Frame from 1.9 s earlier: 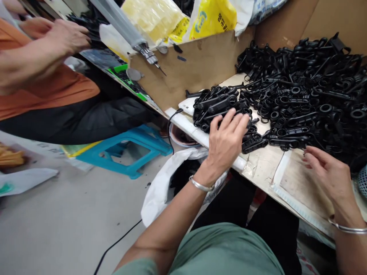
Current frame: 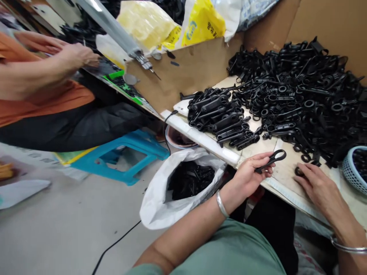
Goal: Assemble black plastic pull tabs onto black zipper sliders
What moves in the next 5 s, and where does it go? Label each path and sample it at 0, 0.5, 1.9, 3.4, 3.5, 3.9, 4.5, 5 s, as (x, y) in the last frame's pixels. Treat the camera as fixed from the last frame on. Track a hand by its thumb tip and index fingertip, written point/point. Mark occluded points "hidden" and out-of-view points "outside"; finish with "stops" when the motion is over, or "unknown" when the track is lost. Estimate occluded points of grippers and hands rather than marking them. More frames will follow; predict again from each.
black plastic pull tab with loop: (271, 160) (283, 168) (276, 172) (232, 113) (233, 116) stops
small black ribbed ring: (299, 171) (293, 162) (282, 170) hidden hidden hidden hidden hidden
black plastic pull tab with loop: hidden hidden hidden hidden hidden hidden (296, 131) (304, 168)
small black ribbed ring: hidden hidden hidden (287, 154) (288, 160) (291, 160) (331, 174) (316, 171)
left hand: (270, 161)/(273, 154) (294, 171)/(296, 166) (279, 177)/(283, 164) (249, 139)/(254, 133) (251, 139)/(253, 133) (284, 130)/(287, 128) (289, 127)/(296, 129) (295, 166)/(299, 170)
right hand: (298, 174)/(296, 165) (292, 170)/(295, 156) (282, 178)/(278, 170) (288, 151)/(284, 148) (291, 158)/(287, 156) (290, 162)/(285, 159) (336, 175)/(324, 166) (321, 171)/(315, 164)

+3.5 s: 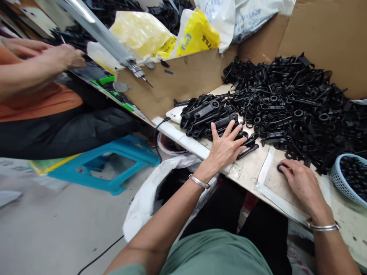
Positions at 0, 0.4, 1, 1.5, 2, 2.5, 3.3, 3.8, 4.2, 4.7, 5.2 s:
black plastic pull tab with loop: hidden hidden (287, 140) (295, 177) (280, 172) (281, 174) (279, 182) hidden hidden hidden hidden
small black ribbed ring: (281, 168) (284, 168) (321, 182) (307, 179) (294, 178) (288, 170) (282, 181) hidden hidden hidden hidden
black plastic pull tab with loop: hidden hidden hidden hidden hidden hidden hidden hidden hidden (285, 149) (283, 172)
small black ribbed ring: hidden hidden hidden hidden hidden hidden hidden (308, 175) (313, 185) (303, 178) (290, 169)
left hand: (244, 147)/(246, 141) (276, 138)/(279, 136) (281, 136)/(287, 137) (287, 175)/(290, 179) (291, 183)/(293, 169) (286, 181)/(293, 166) (280, 187)/(286, 176) (241, 137)/(250, 132) (274, 139)/(274, 143) (292, 156)/(291, 155) (292, 181)/(301, 169)
right hand: (284, 166)/(280, 163) (283, 170)/(278, 167) (326, 183)/(315, 174) (312, 180)/(306, 172) (292, 181)/(291, 171) (287, 174)/(290, 167) (282, 182)/(271, 182) (304, 175)/(303, 170) (311, 186)/(310, 180) unknown

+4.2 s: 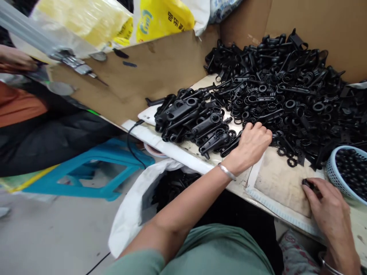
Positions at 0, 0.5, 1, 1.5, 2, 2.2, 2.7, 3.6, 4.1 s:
black plastic pull tab with loop: hidden (275, 149) (273, 176) (274, 179) (252, 161) hidden hidden hidden hidden
small black ribbed ring: (307, 183) (296, 178) (281, 171) (280, 177) (255, 159) hidden hidden hidden hidden
black plastic pull tab with loop: hidden hidden hidden hidden hidden hidden (264, 178) (258, 176) (256, 176)
left hand: (264, 136)/(264, 140) (282, 157)/(282, 155) (283, 187)/(293, 171) (279, 189)/(283, 171) (248, 168)/(255, 152) (213, 136)/(220, 124) (270, 179)/(273, 170) (270, 182)/(270, 171) (265, 184)/(268, 166)

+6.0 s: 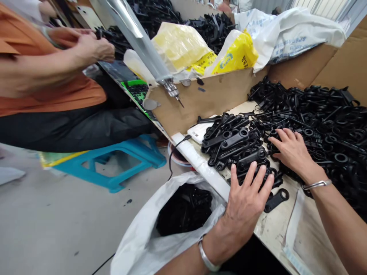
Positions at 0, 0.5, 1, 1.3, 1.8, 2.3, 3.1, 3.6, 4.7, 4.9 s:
heap of black plastic parts: (315, 134) (315, 135) (317, 135) (318, 141) (317, 142) (321, 143) (306, 127) (303, 129) (309, 133) (314, 136)
left hand: (266, 190)/(272, 177) (266, 198)/(272, 174) (282, 207)/(285, 189) (284, 216)/(285, 205) (276, 203)/(274, 198) (278, 204)/(276, 196) (276, 201)/(275, 198) (273, 201)/(274, 194) (271, 200)/(274, 199) (276, 203)/(275, 200)
right hand: (276, 150)/(270, 139) (287, 150)/(279, 147) (312, 168)/(302, 165) (322, 183)/(313, 179) (334, 181)/(332, 167) (305, 168)/(292, 163) (264, 137)/(252, 118) (266, 135)/(256, 122) (261, 129)/(262, 123) (273, 129)/(270, 127)

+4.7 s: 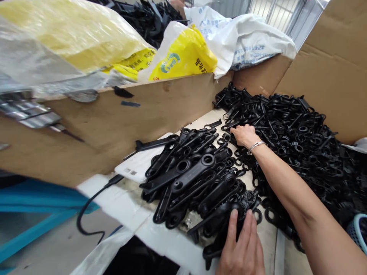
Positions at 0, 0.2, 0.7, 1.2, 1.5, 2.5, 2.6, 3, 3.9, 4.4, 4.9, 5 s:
heap of black plastic parts: (284, 145) (289, 149) (289, 159) (316, 179) (327, 195) stops
left hand: (256, 240)/(259, 234) (261, 242)/(259, 235) (263, 241)/(259, 230) (263, 237)/(259, 235) (263, 237)/(262, 233) outside outside outside outside outside outside outside
right hand: (235, 142)/(235, 135) (248, 141)/(244, 138) (304, 169)/(295, 158) (344, 203)/(329, 186) (348, 231)/(334, 218) unknown

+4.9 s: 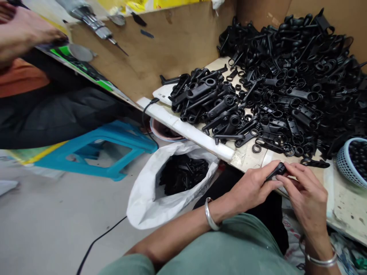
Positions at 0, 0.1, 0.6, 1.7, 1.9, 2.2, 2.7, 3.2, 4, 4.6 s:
black plastic pull tab with loop: (275, 172) (272, 175) (259, 168) hidden hidden hidden hidden hidden hidden hidden
small black ribbed ring: (282, 167) (278, 174) (261, 168) hidden hidden hidden hidden hidden hidden hidden
black plastic pull tab with loop: hidden hidden hidden (264, 149) (266, 149) (259, 150) (284, 154) (291, 173) (293, 170) (279, 176)
small black ribbed ring: hidden hidden hidden hidden (299, 174) (301, 177) (299, 174) (298, 171) (304, 165) (284, 175)
left hand: (283, 183)/(288, 169) (283, 183)/(285, 171) (258, 171)/(264, 156) (271, 161)/(272, 158) (277, 161)/(268, 156) (271, 160)/(271, 160) (284, 149)/(283, 142) (305, 180)/(287, 169) (300, 187)/(306, 164) (288, 185)/(291, 175)
right hand: (281, 175)/(280, 164) (284, 180)/(281, 168) (267, 169)/(260, 162) unknown

